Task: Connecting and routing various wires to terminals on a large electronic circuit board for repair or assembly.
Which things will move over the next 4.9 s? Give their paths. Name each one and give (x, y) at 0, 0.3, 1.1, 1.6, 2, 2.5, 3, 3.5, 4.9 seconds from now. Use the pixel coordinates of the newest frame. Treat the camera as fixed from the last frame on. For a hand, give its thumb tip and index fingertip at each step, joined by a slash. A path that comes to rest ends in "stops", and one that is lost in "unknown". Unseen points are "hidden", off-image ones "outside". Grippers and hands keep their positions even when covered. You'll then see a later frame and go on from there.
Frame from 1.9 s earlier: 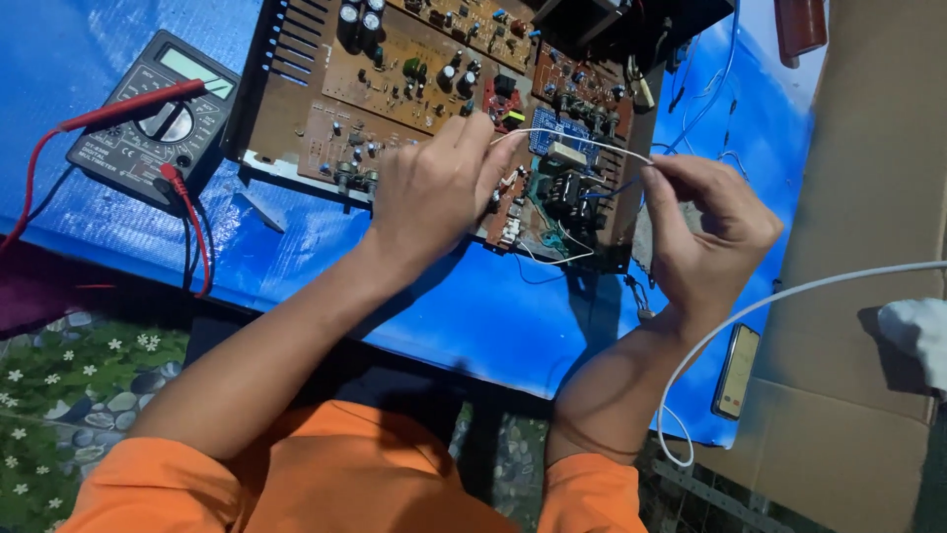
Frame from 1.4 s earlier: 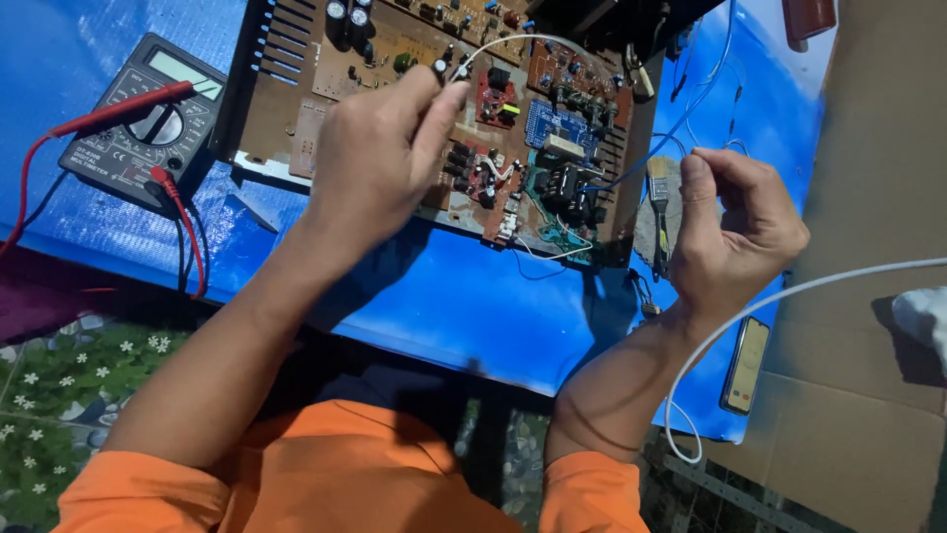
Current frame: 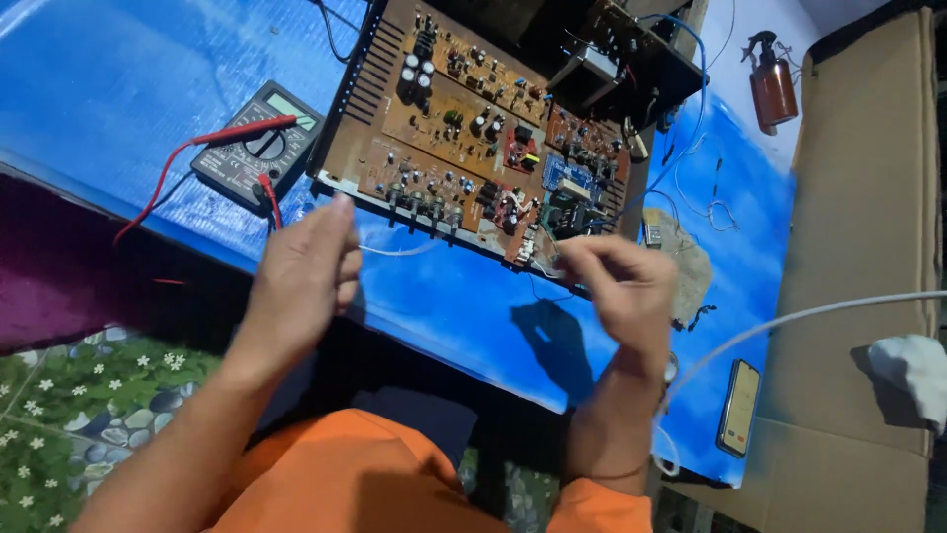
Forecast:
thin white wire: (370, 250) (416, 290) (396, 278) (430, 288) (432, 305) (436, 279) (433, 273) stops
left hand: (343, 197)/(341, 259) (398, 236)/(378, 288) (326, 252)/(366, 276) (339, 295)/(364, 329) (407, 310)/(399, 348) (416, 292)/(402, 325) (414, 284)/(400, 321) stops
right hand: (561, 250)/(555, 249) (462, 291)/(450, 285) (517, 278)/(500, 270) (594, 251)/(589, 233) (514, 193)/(519, 192) (499, 177)/(504, 179) (500, 177)/(500, 180) (497, 178)/(497, 181) (488, 181)/(486, 182)

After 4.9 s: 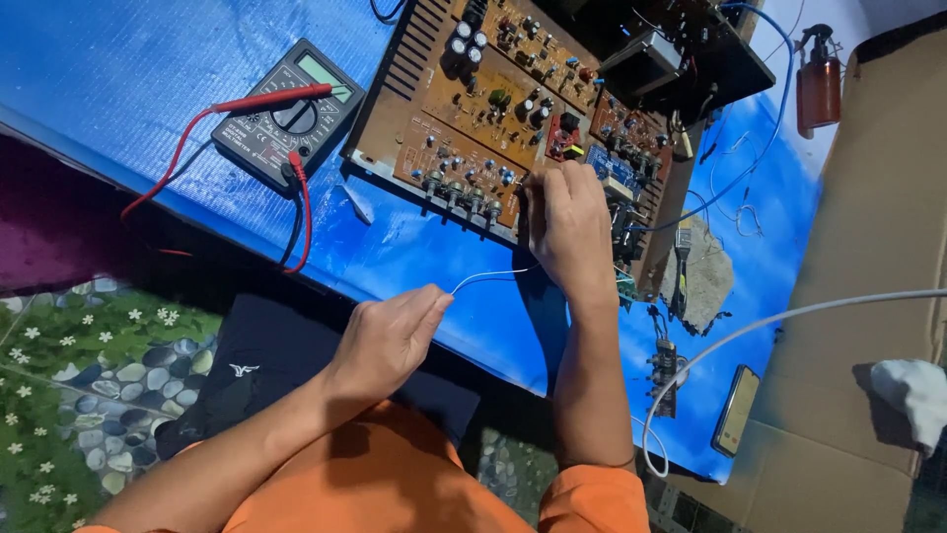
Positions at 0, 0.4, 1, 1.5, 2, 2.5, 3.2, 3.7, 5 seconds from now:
thin white wire: (465, 281) (463, 280) (463, 279) (464, 279) (466, 278) (466, 278) (467, 277) (463, 292) (594, 216)
left hand: (445, 295)/(423, 333) (444, 293)/(423, 331) (444, 292)/(424, 332) (445, 293)/(425, 332) (447, 294)/(427, 331) (446, 294)/(426, 333) (446, 293)/(427, 332) (449, 280)/(443, 332) (524, 235)/(530, 179)
right hand: (531, 185)/(529, 187) (530, 186)/(529, 189) (529, 187)/(526, 186) (524, 185)/(522, 181) (524, 184)/(517, 182) (523, 187)/(516, 183) (531, 186)/(525, 179) (473, 291)/(466, 273) (623, 204)/(633, 194)

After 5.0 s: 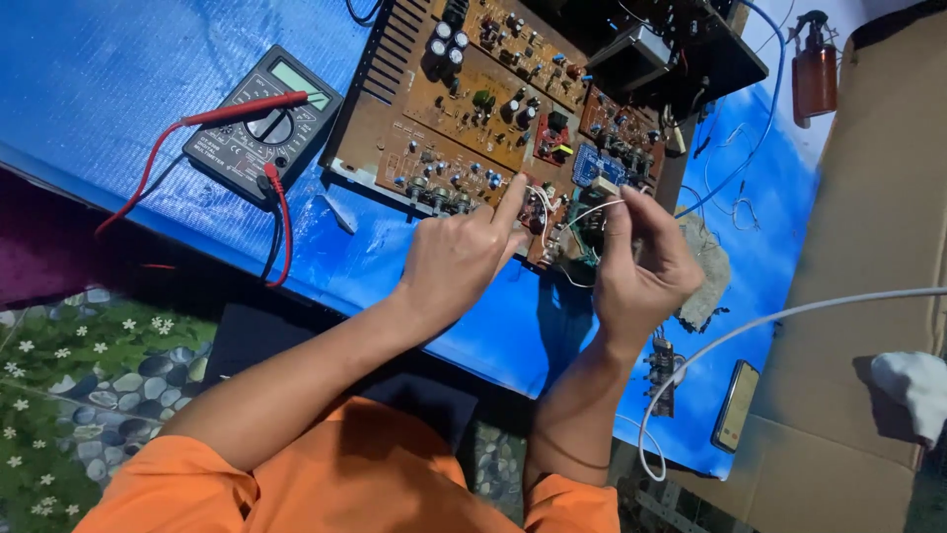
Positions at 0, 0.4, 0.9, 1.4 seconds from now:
thin white wire: (586, 213) (601, 226) (597, 246) (592, 245)
left hand: (515, 233)/(520, 175) (512, 221)/(498, 190) (495, 266)/(487, 245) (452, 280)/(444, 279)
right hand: (616, 201)/(626, 191) (651, 209)/(659, 202) (647, 216)/(658, 214) (642, 217)/(650, 214)

